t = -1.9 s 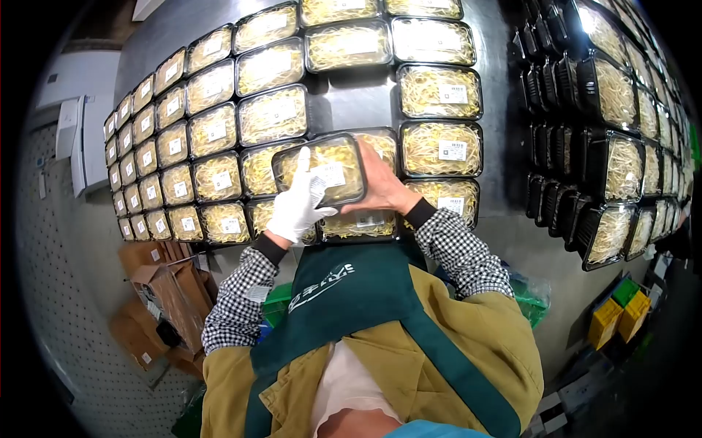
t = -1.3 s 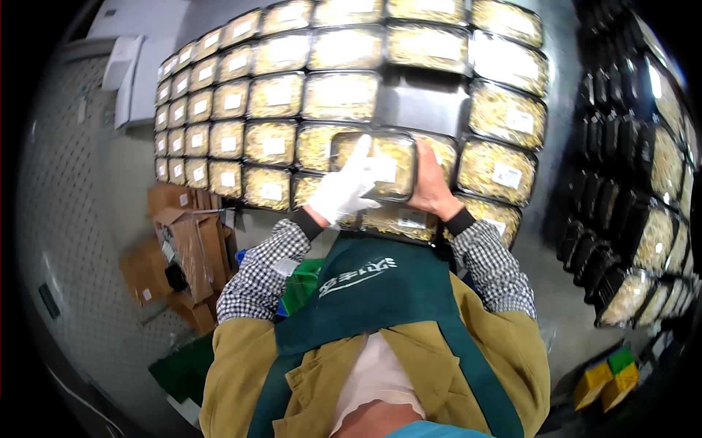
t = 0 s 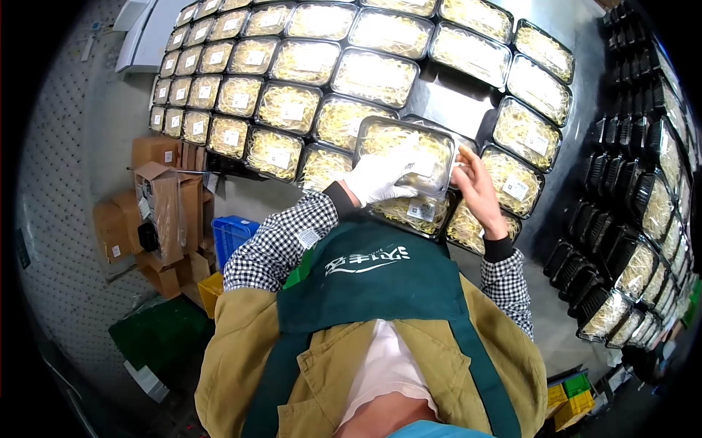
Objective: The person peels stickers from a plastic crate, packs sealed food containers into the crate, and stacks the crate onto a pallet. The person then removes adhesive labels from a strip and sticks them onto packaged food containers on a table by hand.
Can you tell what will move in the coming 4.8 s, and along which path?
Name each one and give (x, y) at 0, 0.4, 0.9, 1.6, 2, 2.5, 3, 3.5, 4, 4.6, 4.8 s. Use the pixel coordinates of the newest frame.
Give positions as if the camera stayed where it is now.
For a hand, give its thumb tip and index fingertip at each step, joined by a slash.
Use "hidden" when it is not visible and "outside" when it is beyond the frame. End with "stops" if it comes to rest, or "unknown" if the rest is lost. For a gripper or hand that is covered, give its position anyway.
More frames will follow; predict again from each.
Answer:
black tray of bean sprouts: (406, 155) (405, 154) (409, 152) (409, 151) (409, 154) (456, 98) stops
white strip of adhesive labels: hidden (345, 185) (347, 208) (350, 210) (348, 210) (331, 204) (340, 197) (364, 204) (365, 239) (377, 249) (363, 258)
small white label: hidden hidden hidden hidden hidden hidden hidden hidden hidden (389, 252) (471, 252)
left hand: (413, 188)/(424, 158) (347, 161)/(347, 149) (363, 169)/(358, 165) (366, 168)/(361, 167) (365, 172)/(363, 170) (345, 162)/(348, 156) (360, 153)/(361, 147) (374, 181)/(382, 174) (365, 249)/(380, 220) (370, 257)/(385, 232) (367, 254)/(378, 238)
right hand: (451, 177)/(459, 147) (442, 175)/(457, 155) (381, 121)/(385, 111) (448, 175)/(456, 175) (444, 182)/(451, 187) (483, 127)/(484, 130) (485, 136)/(488, 143) (531, 256)/(533, 254) (377, 239)/(375, 233) (396, 265)/(395, 264) (469, 258)/(469, 262)

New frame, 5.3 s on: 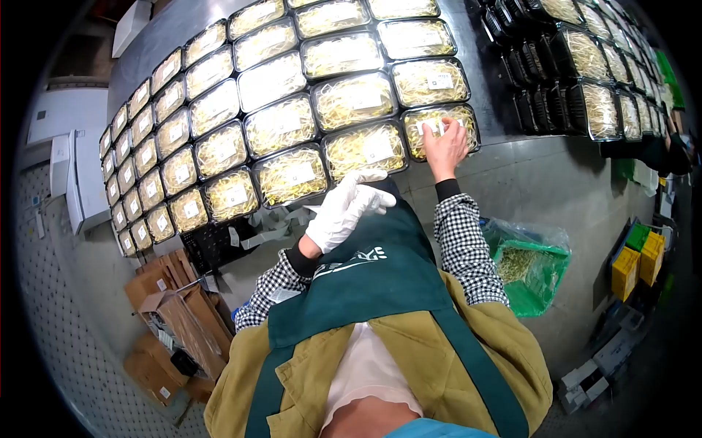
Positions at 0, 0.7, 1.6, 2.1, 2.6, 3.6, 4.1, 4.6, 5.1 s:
white strip of adhesive labels: (371, 201) (384, 156) (383, 113) (358, 82) (344, 58) (333, 61) (306, 55) (311, 77) (300, 85)
small white label: hidden (427, 85) (413, 79) stops
left hand: (373, 190)/(383, 180) (397, 146)/(401, 141) (387, 95)/(392, 92) (356, 64)/(358, 64) (345, 49)/(343, 52) (328, 48)/(325, 58) (306, 55)/(305, 55) (308, 62)/(310, 59) (295, 70)/(295, 78)
right hand: (431, 125)/(446, 124) (433, 84)/(431, 90) (412, 32)/(415, 38) (400, 35)/(397, 36) (364, 9)/(356, 18) (343, 37)/(339, 43) (317, 27)/(316, 32) outside (304, 31)/(306, 40)

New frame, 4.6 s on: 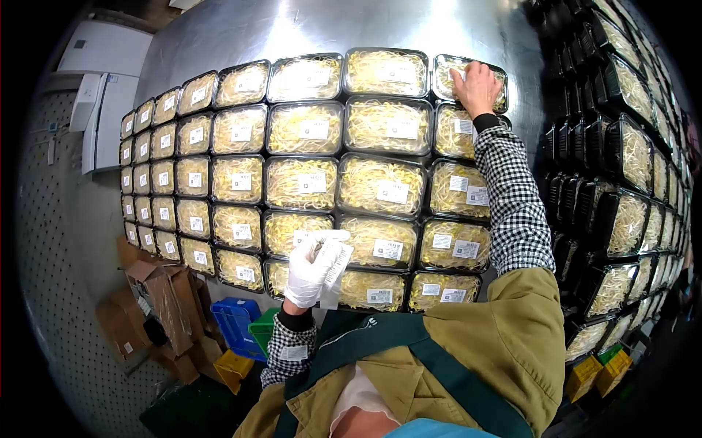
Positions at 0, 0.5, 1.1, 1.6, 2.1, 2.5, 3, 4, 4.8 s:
white strip of adhesive labels: (335, 268) (324, 262) (298, 294) (296, 312) (279, 308) (307, 293) (289, 318) (276, 311) (288, 317)
small white label: hidden (331, 197) (363, 69) (363, 69) (363, 69) (363, 69) hidden hidden hidden
left hand: (337, 245)/(341, 235) (322, 238)/(320, 249) (293, 275)/(291, 288) (297, 299)/(299, 286) (275, 297)/(278, 298) (304, 278)/(300, 294) (287, 306)/(290, 293) (275, 300)/(269, 306) (283, 308)/(281, 312)
right hand: (455, 72)/(469, 70) (345, 184)/(346, 187) (335, 125)/(341, 123) (372, 114)/(382, 113) (352, 154)/(355, 149) (324, 270)/(324, 266) (360, 180)/(376, 181) (284, 309)/(284, 307) (297, 318)/(297, 311)

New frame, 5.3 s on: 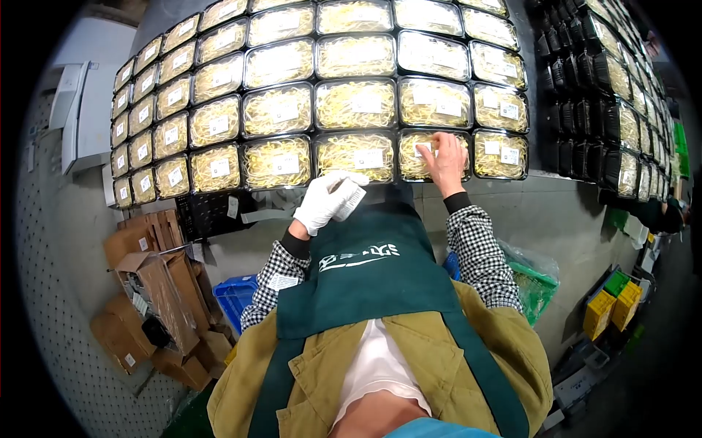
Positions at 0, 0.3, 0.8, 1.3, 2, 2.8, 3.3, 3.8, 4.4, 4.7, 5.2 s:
black tray of bean sprouts: (354, 16) (354, 16) (354, 16) (354, 16) (354, 16) (354, 16) (354, 16) (354, 16) (355, 15) (354, 47) (350, 97)
white strip of adhesive labels: (350, 201) (352, 197) (302, 216) (315, 196) (307, 147) (265, 131) (314, 130) (313, 128) (291, 158) hidden hidden
small white label: hidden hidden hidden (338, 113) (337, 97) (337, 97) (337, 97) (337, 97) (337, 97) (337, 97) hidden
small white label: hidden hidden hidden hidden (319, 112) (339, 51) stops
left hand: (356, 185)/(361, 182) (350, 184)/(343, 194) (300, 202)/(306, 192) (318, 180)/(321, 178) (307, 125)/(309, 135) (261, 115)/(263, 126) (319, 118)/(316, 122) (318, 114)/(316, 117) (282, 129)/(285, 133) (329, 106)/(301, 71) (350, 127)/(345, 72)
right hand: (420, 147)/(434, 141) (370, 188)/(369, 185) (336, 153)/(348, 148) (343, 115)/(348, 119) (328, 98)/(330, 101) outside outside outside outside (387, 15)/(392, 15) (391, 108)/(389, 62)

